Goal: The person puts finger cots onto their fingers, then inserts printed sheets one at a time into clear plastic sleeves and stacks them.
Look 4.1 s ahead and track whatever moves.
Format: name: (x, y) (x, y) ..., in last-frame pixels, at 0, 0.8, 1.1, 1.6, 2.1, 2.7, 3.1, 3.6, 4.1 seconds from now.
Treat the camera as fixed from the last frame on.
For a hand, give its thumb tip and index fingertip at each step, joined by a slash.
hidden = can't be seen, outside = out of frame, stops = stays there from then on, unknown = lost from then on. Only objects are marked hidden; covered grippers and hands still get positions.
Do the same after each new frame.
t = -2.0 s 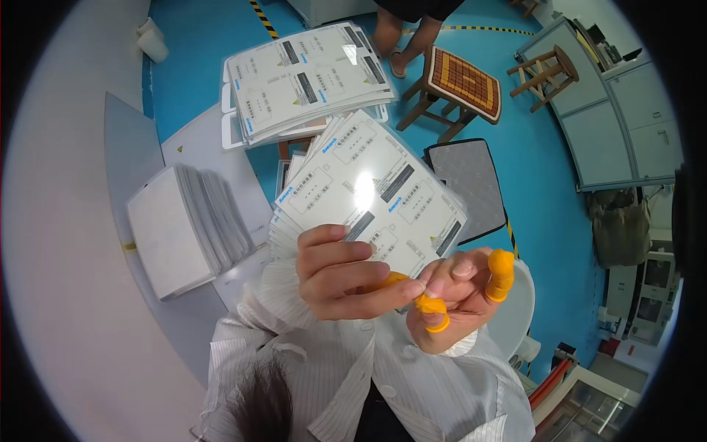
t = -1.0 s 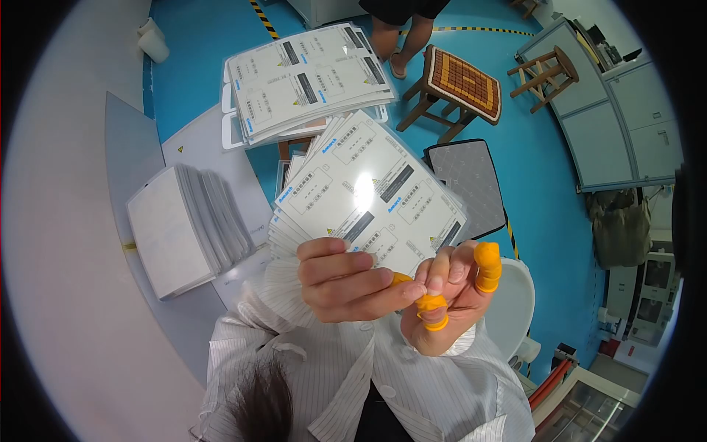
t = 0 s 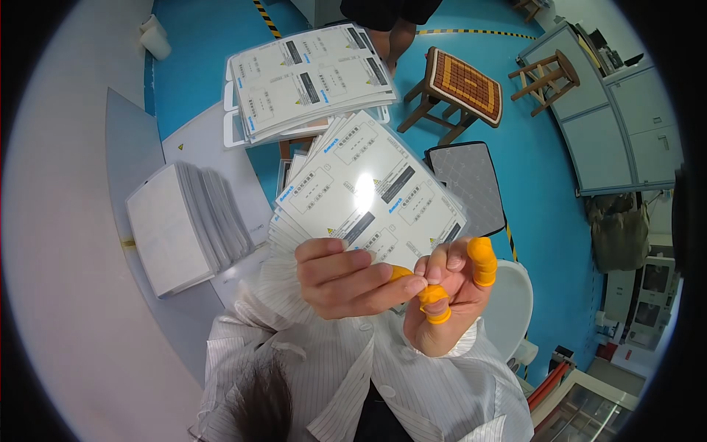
left hand: (417, 273)/(421, 292) (409, 267)/(412, 288) (403, 265)/(405, 282) (390, 259)/(388, 266) (389, 253)/(394, 260) (402, 259)/(409, 275) (401, 267)/(411, 277) (403, 275)/(408, 283) (406, 272)/(404, 280)
right hand: (429, 303)/(476, 241) (430, 302)/(501, 262) (420, 320)/(492, 276) (416, 320)/(466, 267) (410, 340)/(462, 281) (419, 299)/(480, 229) (422, 295)/(476, 225) (411, 303)/(480, 238) (414, 297)/(480, 238)

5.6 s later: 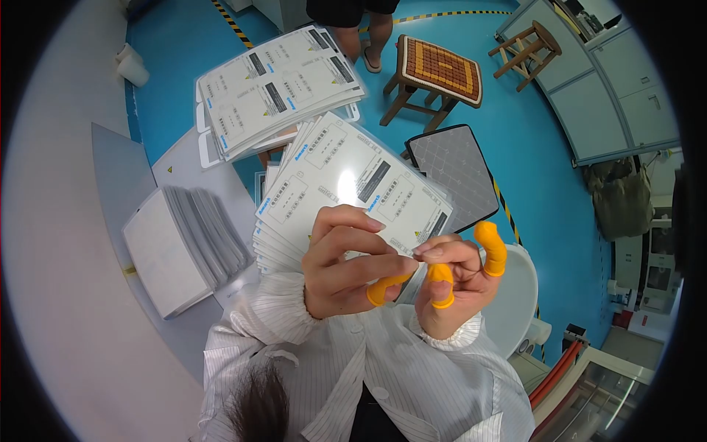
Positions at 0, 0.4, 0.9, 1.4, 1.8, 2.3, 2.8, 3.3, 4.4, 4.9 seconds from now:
left hand: (410, 291)/(404, 266) (402, 293)/(397, 270) (368, 252)/(362, 249) (210, 236)/(218, 237) (250, 264)/(242, 252) (277, 283)/(264, 275) (283, 284)/(268, 278) (293, 286)/(278, 282) (324, 293)/(301, 277) (321, 274)/(310, 269)
right hand: (424, 283)/(485, 226) (436, 298)/(469, 230) (431, 290)/(452, 217) (295, 223)/(289, 207) (371, 237)/(305, 205) (388, 239)/(328, 226) (379, 239)/(317, 227) (390, 317)/(318, 258) (329, 284)/(318, 288) (340, 279)/(324, 290)

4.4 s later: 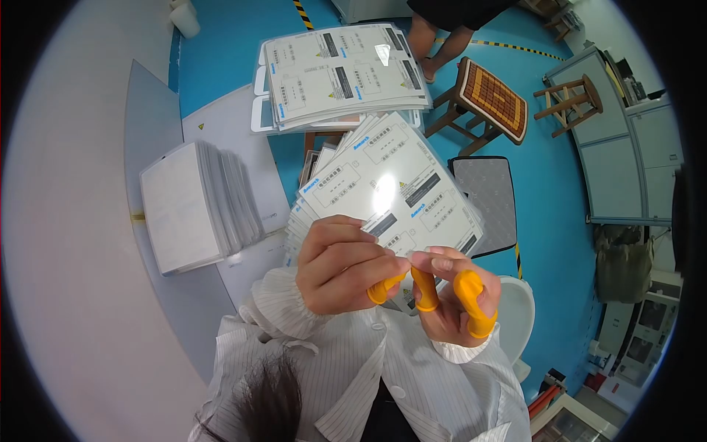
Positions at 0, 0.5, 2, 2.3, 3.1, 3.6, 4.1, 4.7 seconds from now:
left hand: (415, 284)/(398, 265) (405, 265)/(409, 258) (289, 193)/(291, 180) (293, 190)/(294, 176) (294, 190)/(296, 180) (297, 191)/(300, 182) (296, 196)/(300, 186) (298, 197)/(302, 184)
right hand: (412, 276)/(459, 275) (415, 273)/(450, 279) (330, 199)/(328, 182) (300, 203)/(306, 172) (316, 194)/(322, 183) (308, 198)/(314, 191) (310, 196)/(317, 187) (310, 201)/(311, 194)

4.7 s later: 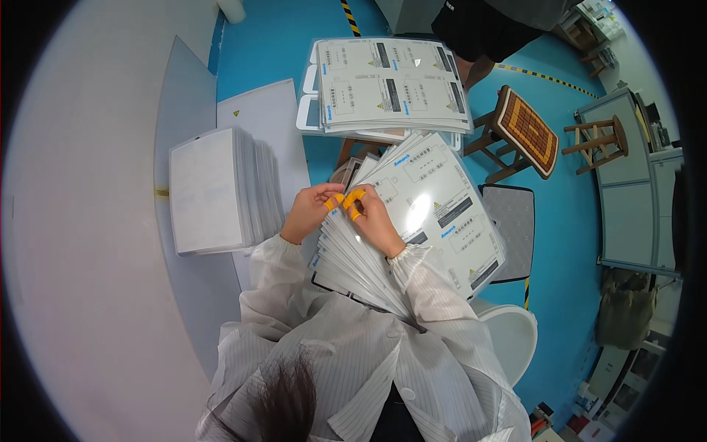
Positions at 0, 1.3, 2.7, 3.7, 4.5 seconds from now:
printed label sheet: (426, 218) (423, 223) (393, 94) (393, 77) (393, 77)
printed label sheet: hidden hidden (422, 233) (415, 218) (418, 216)
clear plastic film: hidden (415, 230) (542, 242) (485, 239) (455, 244)
left hand: (338, 202)/(343, 189) (327, 216)/(334, 203) (302, 101)/(304, 91) (333, 199)/(339, 193) (326, 205)/(330, 199)
right hand: (349, 207)/(351, 201) (409, 198)/(408, 193) (575, 310)/(574, 311) (440, 207)/(441, 198) (376, 214)/(378, 205)

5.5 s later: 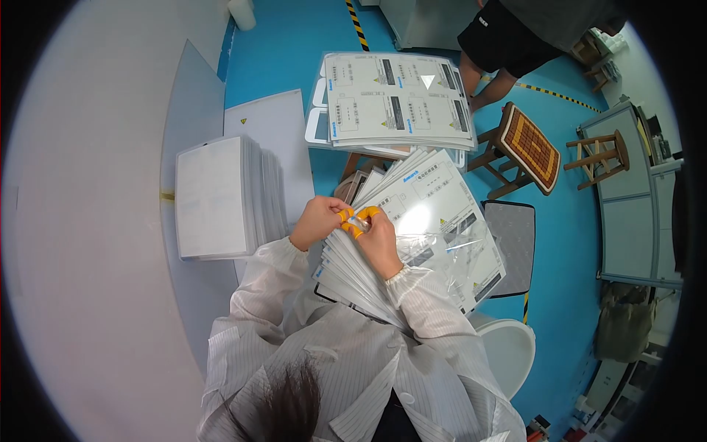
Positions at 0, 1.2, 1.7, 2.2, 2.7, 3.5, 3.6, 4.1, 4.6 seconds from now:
printed label sheet: (423, 230) (427, 230) (431, 230) (414, 191) (408, 91) (402, 99) stops
printed label sheet: hidden hidden hidden (405, 284) (405, 284) (420, 231) stops
clear plastic film: (444, 256) (447, 255) (473, 247) (495, 239) (543, 294) (472, 254) (465, 252) (460, 252) (467, 248)
left hand: (346, 214)/(349, 213) (344, 224)/(352, 215) (350, 197)/(362, 192) (346, 144)/(353, 137) (335, 92)/(335, 82) (341, 223)/(345, 212) (341, 221)/(345, 209) (340, 222)/(350, 215) (337, 227)/(347, 211)
right hand: (352, 227)/(363, 218) (367, 226)/(367, 222) (440, 212)/(436, 208) (550, 258)/(545, 264) (583, 348)/(577, 348) (379, 240)/(380, 229) (367, 238)/(369, 225) (363, 226)/(373, 221) (387, 222)/(388, 219)

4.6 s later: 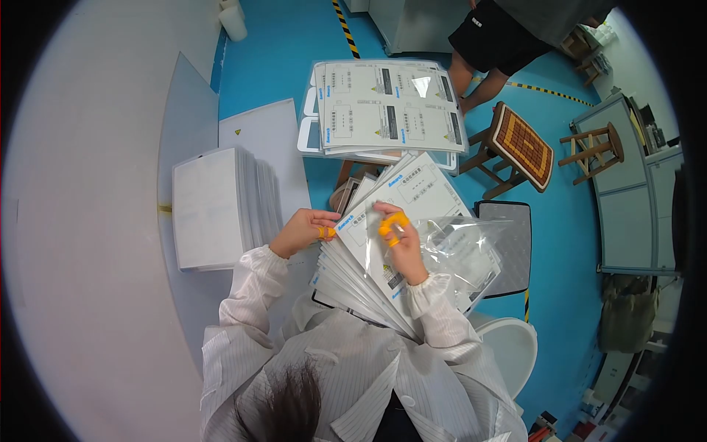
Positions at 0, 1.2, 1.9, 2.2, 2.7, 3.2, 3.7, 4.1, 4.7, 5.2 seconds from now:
printed label sheet: (414, 235) (385, 88) (390, 96) (390, 103) stops
clear plastic film: (460, 250) (554, 285) (532, 314) (521, 316) (463, 265) (456, 263) (455, 263) (442, 261) (440, 261) (448, 260)
left hand: (331, 235)/(340, 218) (311, 104)/(314, 95) (319, 118)/(318, 105) (321, 115)/(319, 105) (327, 231)/(332, 225) (321, 232)/(328, 222) (322, 232)/(326, 222) (334, 232)/(340, 226) (336, 231)/(344, 226) (337, 238)/(348, 226)
right hand: (379, 227)/(380, 224) (583, 347)/(580, 349) (602, 334)/(595, 331) (598, 327)/(592, 317) (375, 251)/(372, 243) (364, 242)/(363, 236) (362, 242)/(361, 237) (335, 255)/(346, 242) (340, 248)/(350, 240) (346, 247)/(351, 239)

